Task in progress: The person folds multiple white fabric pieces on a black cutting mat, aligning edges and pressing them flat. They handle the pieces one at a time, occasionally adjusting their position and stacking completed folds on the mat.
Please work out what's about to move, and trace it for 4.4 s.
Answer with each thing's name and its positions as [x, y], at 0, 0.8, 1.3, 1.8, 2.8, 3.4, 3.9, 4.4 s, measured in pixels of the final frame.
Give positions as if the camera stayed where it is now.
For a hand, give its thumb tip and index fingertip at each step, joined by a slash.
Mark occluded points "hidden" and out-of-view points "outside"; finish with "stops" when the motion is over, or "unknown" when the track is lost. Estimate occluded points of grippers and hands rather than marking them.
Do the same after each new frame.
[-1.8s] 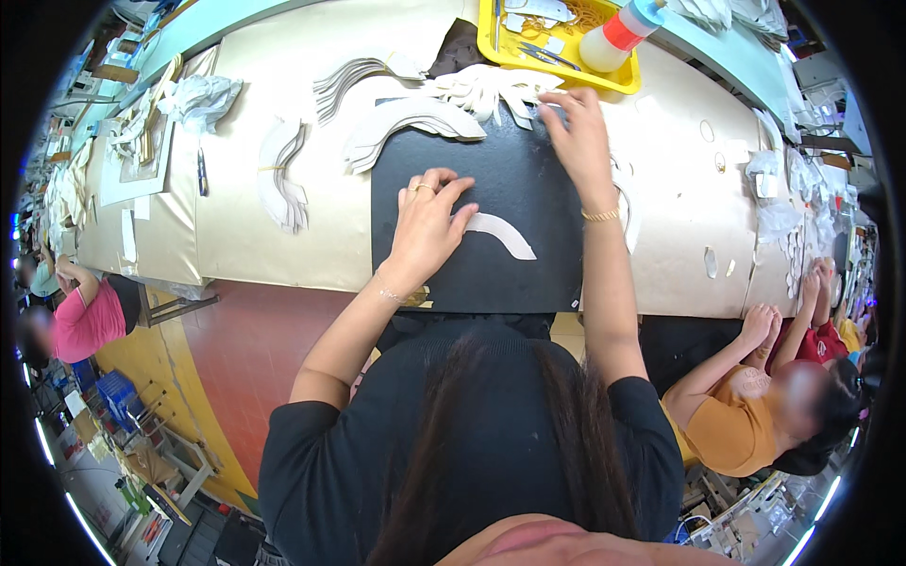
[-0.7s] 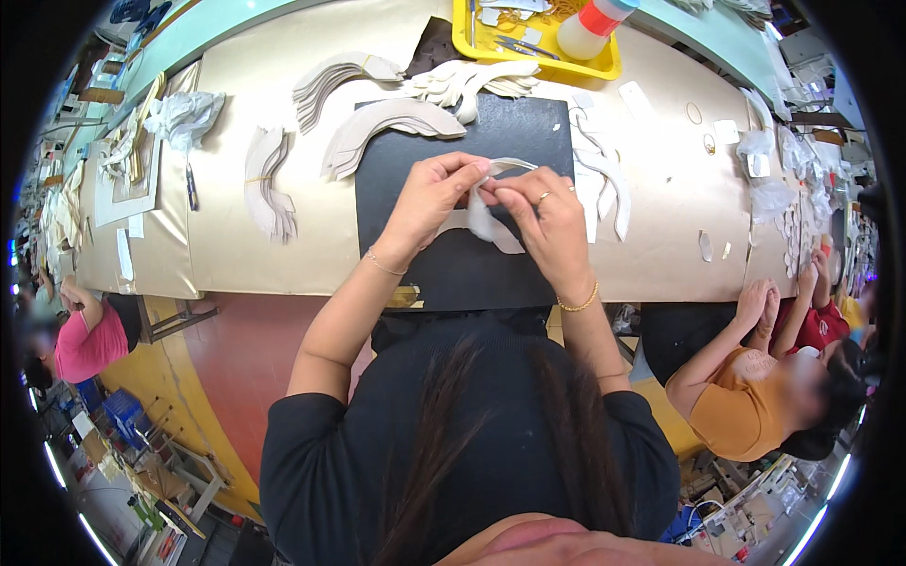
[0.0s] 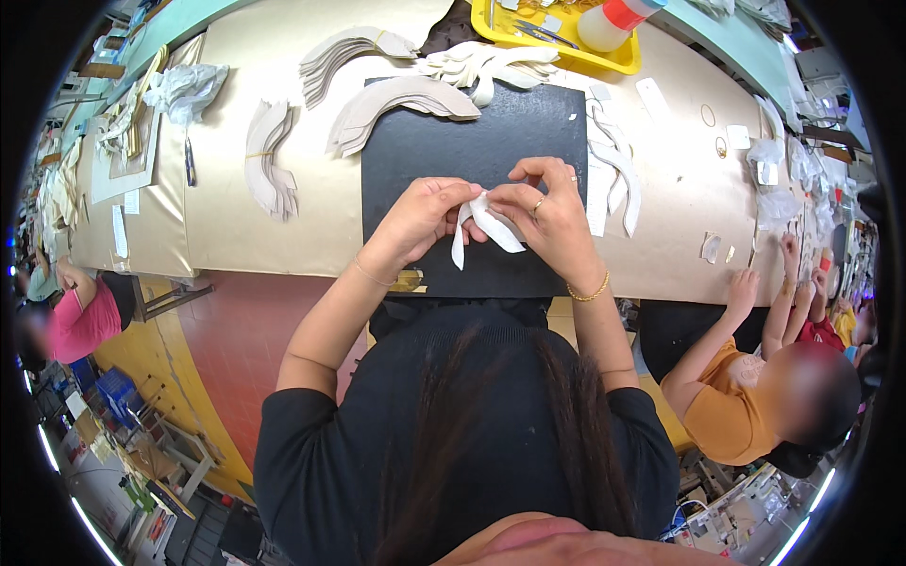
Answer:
white curved fabric strip: [483, 208] [477, 214] [465, 214] [459, 207] stops
white curved fabric strip: [464, 215] [415, 236] [408, 262] [408, 258] [410, 270] hidden hidden [393, 250]
left hand: [475, 186]/[485, 205] [455, 226]/[455, 194] [436, 220]/[443, 223] [420, 220]/[423, 227] [422, 225]/[413, 233] [423, 224]/[411, 233] [421, 227]/[405, 237] [464, 260]/[459, 213]
right hand: [500, 210]/[499, 197] [491, 211]/[498, 207] [493, 204]/[504, 208] [491, 204]/[495, 203] [485, 200]/[493, 200] stops

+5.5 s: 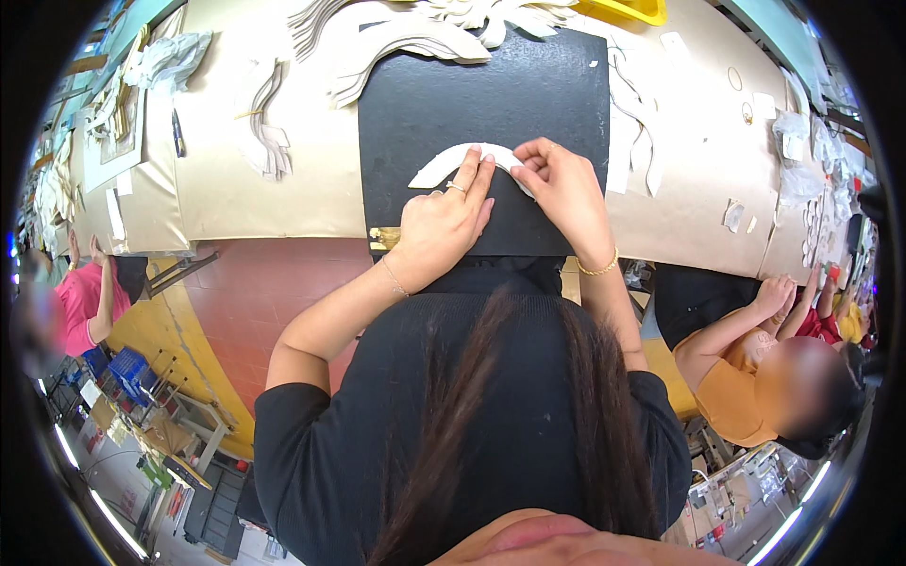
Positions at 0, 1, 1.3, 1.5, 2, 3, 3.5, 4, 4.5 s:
beige curved fabric piece: hidden hidden hidden hidden [467, 155] [500, 160] [487, 147] [497, 147] [497, 147]
white curved fabric strip: [474, 153] [485, 152] [465, 152] [477, 153] [467, 154] [501, 160] hidden hidden hidden
white curved fabric strip: hidden hidden hidden hidden [388, 156] [443, 199] [389, 167] [462, 183] [480, 185]
left hand: [487, 204]/[487, 159] [492, 196]/[501, 158] [441, 202]/[455, 161] [441, 205]/[453, 163] [393, 107]/[378, 87] [468, 166]/[468, 154] [367, 139]/[376, 100] [458, 215]/[455, 152] [450, 190]/[454, 174]
right hand: [516, 166]/[522, 155] [548, 158]/[562, 129] [459, 195]/[470, 135] [496, 217]/[522, 157] [491, 175]/[501, 143] [529, 169]/[540, 114] [515, 155]/[525, 129] [482, 200]/[484, 180] [512, 190]/[508, 191]

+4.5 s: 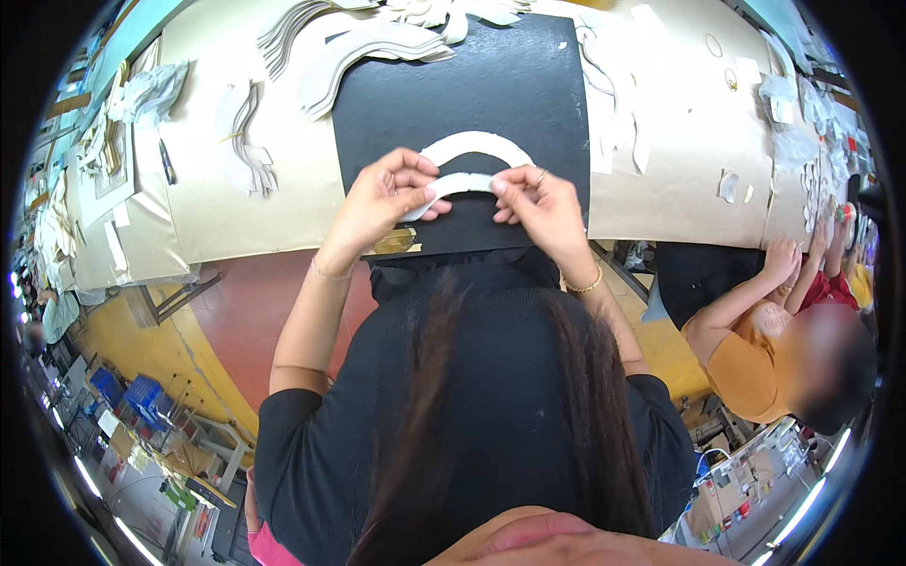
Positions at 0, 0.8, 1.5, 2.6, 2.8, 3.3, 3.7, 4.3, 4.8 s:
white curved fabric strip: [462, 181] [465, 141] [473, 137] [467, 145] [464, 146] [485, 134] [458, 134] [471, 133] [471, 134]
left hand: [433, 189]/[435, 173] [447, 148]/[452, 141] [458, 148]/[456, 137] [439, 157]/[437, 147] [433, 156]/[427, 153] [476, 178]/[480, 145] [487, 193]/[483, 138] [487, 191]/[489, 145] [500, 201]/[510, 158]
right hand: [494, 182]/[491, 184] [509, 140]/[507, 141] [510, 146]/[518, 160] [512, 153]/[520, 165] [511, 151]/[521, 163] [510, 149]/[519, 158] [490, 142]/[499, 146] [522, 165]/[527, 163] [557, 166]/[565, 164]

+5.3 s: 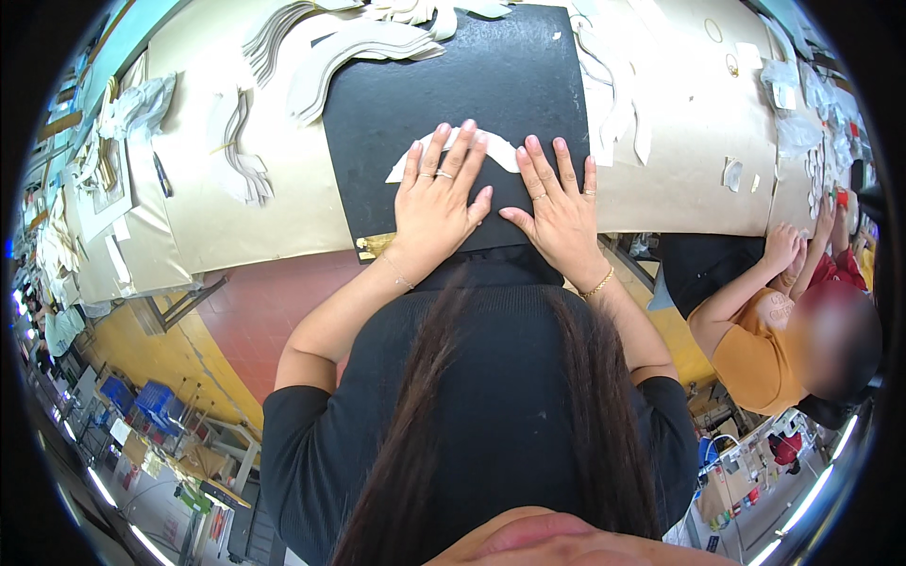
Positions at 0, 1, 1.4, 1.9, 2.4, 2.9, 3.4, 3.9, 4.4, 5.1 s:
white curved fabric strip: [462, 139] [465, 139] [444, 141] [630, 89] stops
beige curved fabric piece: hidden hidden hidden [343, 47] [342, 47] [497, 190] stops
white curved fabric strip: hidden hidden hidden hidden outside [509, 20] [504, 28] [486, 54] stops
white curved fabric strip: hidden hidden hidden hidden outside [513, 16] [514, 28] [658, 85] [475, 141] [473, 149]
left hand: [486, 192]/[479, 138] [449, 201]/[441, 152] [368, 127]/[331, 87] [343, 70]/[319, 49] [357, 87]/[341, 87] [486, 195]/[471, 166] [483, 54]/[480, 47] [461, 66]/[446, 41] [466, 139]/[457, 125] [467, 160]/[455, 127]
right hand: [502, 212]/[519, 149] [493, 169]/[515, 119] [475, 156]/[477, 134] [620, 74]/[630, 62] [511, 5]/[525, 11] outside/[538, 8] [541, 19]/[531, 27] [665, 82]/[647, 87] [472, 152]/[473, 119] [509, 143]/[505, 128]

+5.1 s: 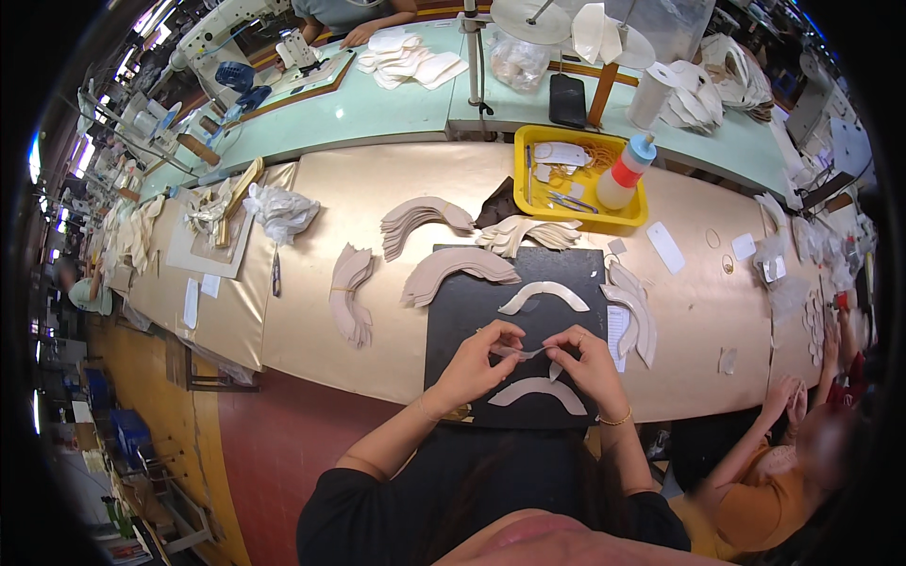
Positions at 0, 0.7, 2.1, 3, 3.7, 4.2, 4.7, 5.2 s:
white curved fabric strip: [527, 352] [575, 327] [527, 345] [533, 355] stops
left hand: [522, 359]/[518, 335] [544, 415]/[553, 374] [530, 359]/[534, 321] [528, 356]/[530, 348] [528, 355]/[529, 360] stops
right hand: [551, 351]/[550, 341] [592, 318]/[588, 314] [543, 351]/[542, 343] [538, 354]/[538, 351] [536, 359]/[531, 345] [540, 357]/[536, 340] [540, 360]/[538, 351] [540, 360]/[539, 350]

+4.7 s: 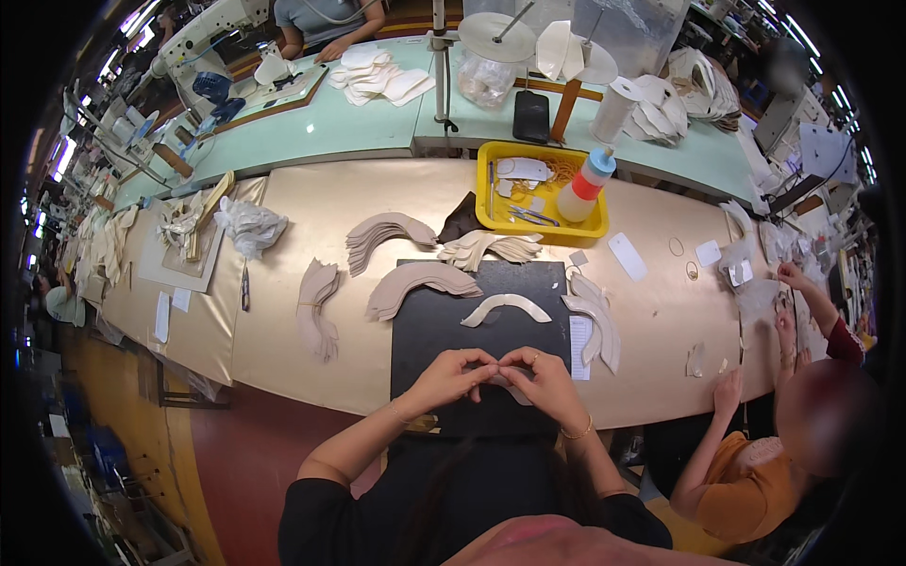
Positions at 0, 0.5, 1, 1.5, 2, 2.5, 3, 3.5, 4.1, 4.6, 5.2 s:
white curved fabric strip: [500, 369] [497, 370] [496, 371] [495, 376] [494, 374] [496, 368] [496, 374] [488, 374] [482, 374] stops
left hand: [496, 368]/[498, 372] [495, 362]/[496, 371] [492, 362]/[494, 367] [494, 377]/[493, 380] [483, 374]/[487, 376] [478, 368]/[481, 370] [476, 377]/[473, 384] [468, 379]/[460, 389] [465, 382]/[453, 391] [465, 381]/[452, 390] [454, 387]/[441, 395]
right hand: [504, 370]/[502, 361] [504, 370]/[502, 360] [504, 372]/[502, 363] [502, 377]/[502, 370] [509, 371]/[508, 362] [516, 362]/[514, 358] [517, 373]/[516, 372] [507, 377]/[512, 381] stops

